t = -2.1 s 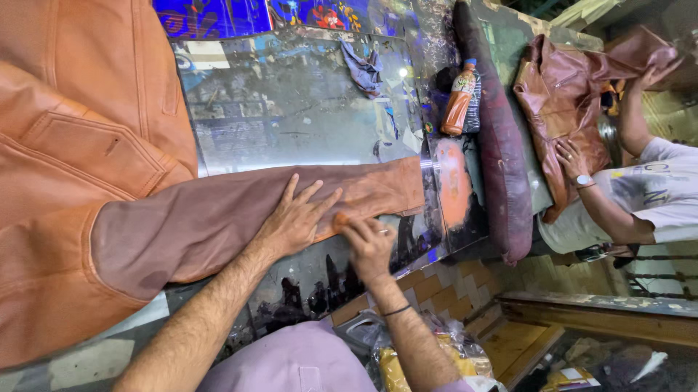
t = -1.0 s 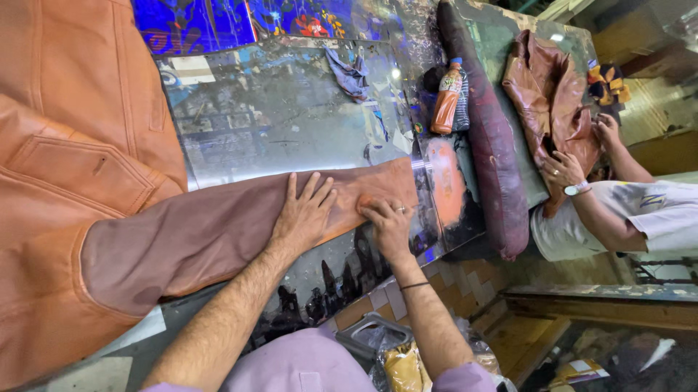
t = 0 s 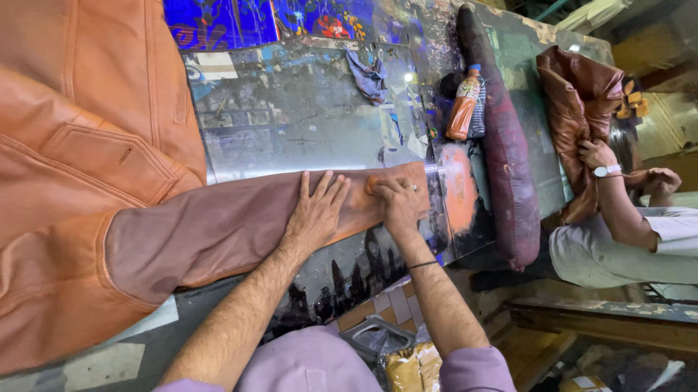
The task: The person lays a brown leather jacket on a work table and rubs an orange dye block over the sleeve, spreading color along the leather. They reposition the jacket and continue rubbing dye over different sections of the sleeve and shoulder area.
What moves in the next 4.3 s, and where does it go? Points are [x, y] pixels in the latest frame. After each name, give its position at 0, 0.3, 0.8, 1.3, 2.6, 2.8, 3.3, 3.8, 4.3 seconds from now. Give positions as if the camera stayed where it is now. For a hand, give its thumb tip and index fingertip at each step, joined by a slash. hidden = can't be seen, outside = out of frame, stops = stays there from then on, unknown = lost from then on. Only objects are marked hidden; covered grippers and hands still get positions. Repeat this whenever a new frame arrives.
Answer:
brown leather jacket: [120, 207] [118, 206] [121, 202] [120, 203] [128, 199] [133, 201] [156, 202] [232, 196] [261, 190]
orange dye sponge block: [375, 184] [355, 194] [370, 202] [360, 215] [372, 205] [373, 204] [372, 180] [411, 201] [385, 239]
left hand: [335, 209]/[346, 179] [330, 209]/[343, 177] [332, 210]/[341, 185] [330, 210]/[340, 184] [325, 210]/[335, 179] [321, 208]/[332, 177] [308, 207]/[320, 176] [293, 211]/[301, 181] [280, 188]/[276, 160]
right hand: [374, 200]/[366, 193] [368, 208]/[358, 199] [373, 217]/[364, 213] [372, 228]/[360, 220] [384, 215]/[374, 209] [378, 218]/[370, 212] [366, 192]/[359, 187] [411, 216]/[410, 208] [394, 239]/[395, 226]

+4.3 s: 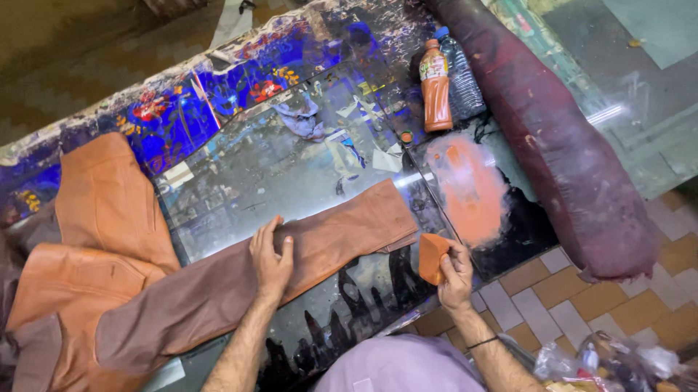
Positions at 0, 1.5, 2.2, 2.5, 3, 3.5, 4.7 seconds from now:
brown leather jacket: [120, 292] hidden [234, 262] stops
orange dye sponge block: [433, 258] hidden [403, 258] [403, 262] [399, 266] stops
plastic bottle of orange dye: [435, 87] [368, 129] [371, 141] [381, 142] [386, 133] [412, 143] [398, 139]
left hand: [289, 237]/[278, 214] [371, 142]/[347, 113] [377, 151]/[352, 120] [385, 153]/[362, 125] [388, 147]/[362, 118] [403, 165]/[392, 128] [394, 146]/[408, 129]
right hand: [443, 256]/[443, 241] [396, 240]/[397, 226] [409, 256]/[408, 242] [409, 259]/[408, 245] [407, 266]/[407, 250] [410, 267]/[410, 252] [406, 271]/[407, 254]

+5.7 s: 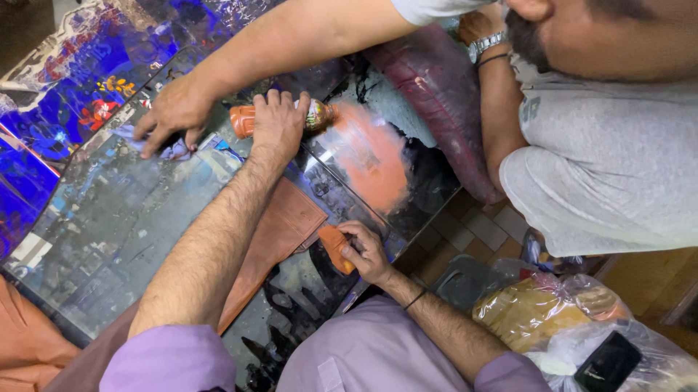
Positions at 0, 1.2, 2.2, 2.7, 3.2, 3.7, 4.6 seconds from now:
orange dye sponge block: [336, 248] [336, 249] [354, 221] [354, 121] [383, 214] [400, 231] [406, 144]
plastic bottle of orange dye: [279, 118] [282, 107] [285, 107] [291, 105] [292, 71] [301, 55] [290, 64]
left hand: [293, 119]/[300, 94] [297, 113]/[308, 88] [297, 111]/[309, 85] [295, 122]/[309, 83] [313, 77]/[286, 60] [333, 57]/[274, 46] [256, 324]/[233, 320]
right hand: [342, 247]/[340, 231] [343, 247]/[340, 231] [361, 214]/[359, 202] [363, 100]/[352, 97] [397, 203]/[385, 196] [418, 222]/[405, 209] [407, 152]/[402, 147]

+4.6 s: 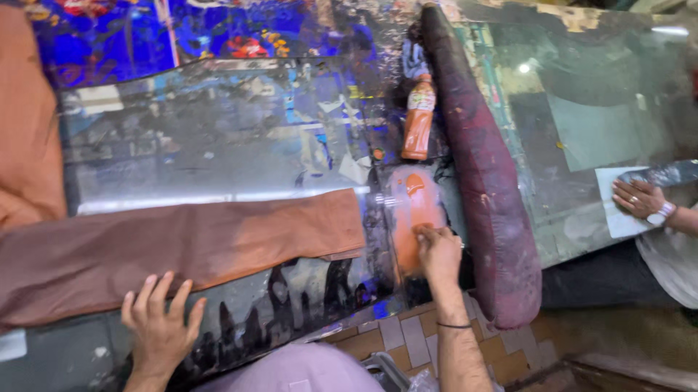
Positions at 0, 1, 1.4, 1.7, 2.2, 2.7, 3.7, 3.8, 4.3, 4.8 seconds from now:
brown leather jacket: [49, 245] [49, 245] [27, 230] [25, 229] [15, 222] [13, 219] [22, 222] stops
orange dye sponge block: [422, 232] [428, 242] [262, 241] [261, 236] [261, 218] [281, 241] [283, 227] [293, 232] [234, 272] [293, 265]
left hand: [201, 303]/[186, 285] [161, 274]/[156, 242] [234, 273]/[228, 223] [227, 282]/[215, 220] [223, 286]/[207, 219] [214, 285]/[203, 223] [205, 294]/[187, 221] [204, 295]/[190, 223] [201, 299]/[191, 236] [205, 302]/[197, 237]
right hand: [419, 239]/[417, 232] [432, 241]/[437, 237] [267, 261]/[262, 248] [271, 250]/[266, 237] [267, 230]/[260, 221] [275, 260]/[268, 252] [300, 238]/[293, 231] [298, 249]/[292, 242] [265, 279]/[256, 275] [292, 285]/[281, 273]

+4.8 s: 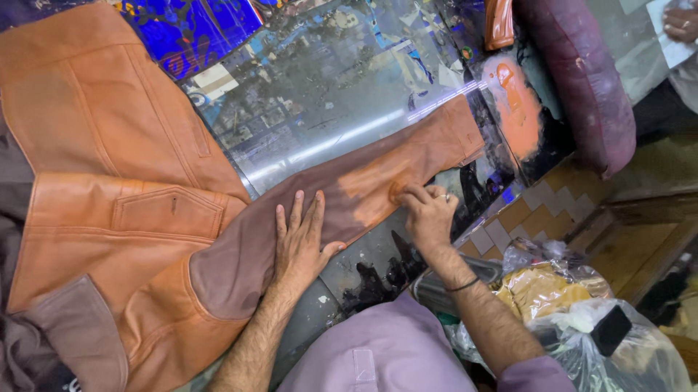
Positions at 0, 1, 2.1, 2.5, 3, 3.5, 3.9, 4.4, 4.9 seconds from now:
brown leather jacket: [174, 234] [199, 230] [205, 233] [204, 228] [185, 230] [171, 238] stops
orange dye sponge block: [399, 193] [411, 156] [378, 164] [414, 142] [397, 158] [415, 139] [485, 126] [499, 126] [516, 108]
left hand: [343, 247]/[318, 194] [346, 252]/[318, 197] [342, 254]/[310, 201] [340, 257]/[309, 201] [328, 254]/[300, 203] [318, 267]/[274, 232] [305, 270]/[277, 252] [293, 265]/[267, 254] [297, 237]/[286, 214]
right hand: [405, 210]/[392, 203] [402, 170]/[398, 163] [382, 177]/[374, 170] [421, 150]/[416, 145] [408, 169]/[397, 164] [418, 160]/[405, 150] [489, 129]/[489, 120] [500, 133]/[501, 124] [513, 110]/[521, 102]

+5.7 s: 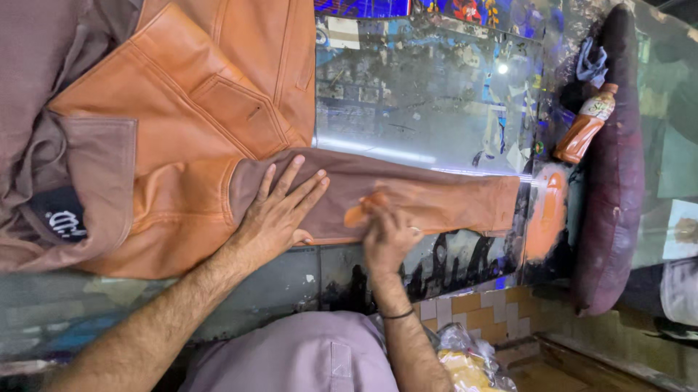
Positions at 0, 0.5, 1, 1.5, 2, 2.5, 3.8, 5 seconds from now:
brown leather jacket: [229, 152] [236, 164] [219, 155] [167, 105] [155, 88] [163, 90] [189, 106] [225, 130]
orange dye sponge block: [374, 204] [370, 195] [322, 208] [285, 176] [375, 161] [333, 210] [324, 218] [378, 216]
left hand: [309, 245]/[325, 181] [314, 257]/[329, 188] [304, 247]/[315, 184] [262, 234]/[259, 159] [256, 223]/[253, 145] [261, 225]/[263, 154] [269, 228]/[284, 160] [280, 237]/[300, 168]
right hand: [371, 218]/[367, 211] [361, 209]/[356, 202] [341, 210]/[333, 197] [276, 198]/[277, 179] [363, 176]/[358, 166] [336, 216]/[331, 209] [328, 232]/[316, 221] [389, 229]/[381, 222]

